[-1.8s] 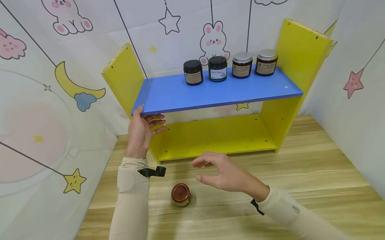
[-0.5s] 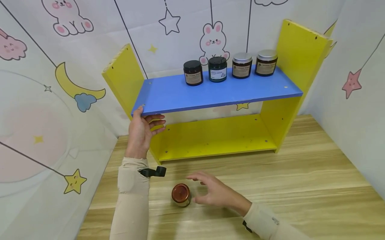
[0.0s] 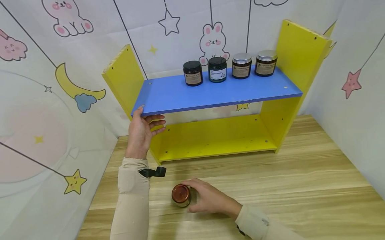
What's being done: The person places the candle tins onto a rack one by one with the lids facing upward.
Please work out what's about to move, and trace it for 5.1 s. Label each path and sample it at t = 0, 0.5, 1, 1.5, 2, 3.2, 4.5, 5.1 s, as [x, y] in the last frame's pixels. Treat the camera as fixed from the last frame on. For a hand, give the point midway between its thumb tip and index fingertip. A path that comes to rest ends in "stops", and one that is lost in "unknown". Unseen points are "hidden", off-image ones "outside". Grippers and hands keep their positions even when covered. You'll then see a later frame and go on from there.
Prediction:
amber candle jar with black lid and tan label: [181, 195] [182, 194] [181, 195] [185, 194] [189, 193] [199, 194] [208, 189] [215, 192]
right hand: [181, 194] [177, 192] [175, 194] [180, 192] [187, 191] [194, 192] [202, 188] [207, 191]

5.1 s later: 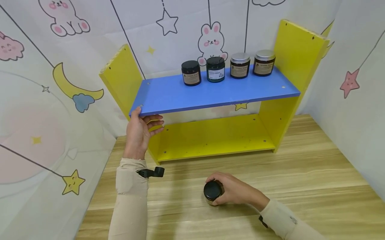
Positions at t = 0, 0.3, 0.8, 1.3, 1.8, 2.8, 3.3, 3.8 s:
amber candle jar with black lid and tan label: [214, 192] [214, 192] [214, 192] [215, 183] [216, 166] [220, 135] [220, 113] [217, 96]
right hand: [205, 191] [206, 190] [207, 190] [208, 180] [209, 163] [213, 130] [213, 106] [210, 89]

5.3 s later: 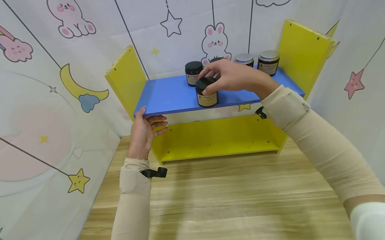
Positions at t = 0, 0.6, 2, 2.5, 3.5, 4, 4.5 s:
amber candle jar with black lid and tan label: [207, 93] [191, 92] [172, 87] [169, 85] [169, 79] stops
right hand: [198, 87] [183, 87] [162, 82] [159, 79] [160, 74] [172, 73] [200, 95]

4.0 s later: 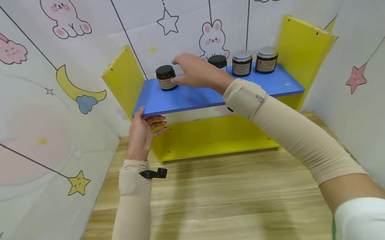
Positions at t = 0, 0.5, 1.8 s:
left hand: [145, 107] [145, 106] [165, 139]
right hand: [169, 72] [198, 93] [243, 140]

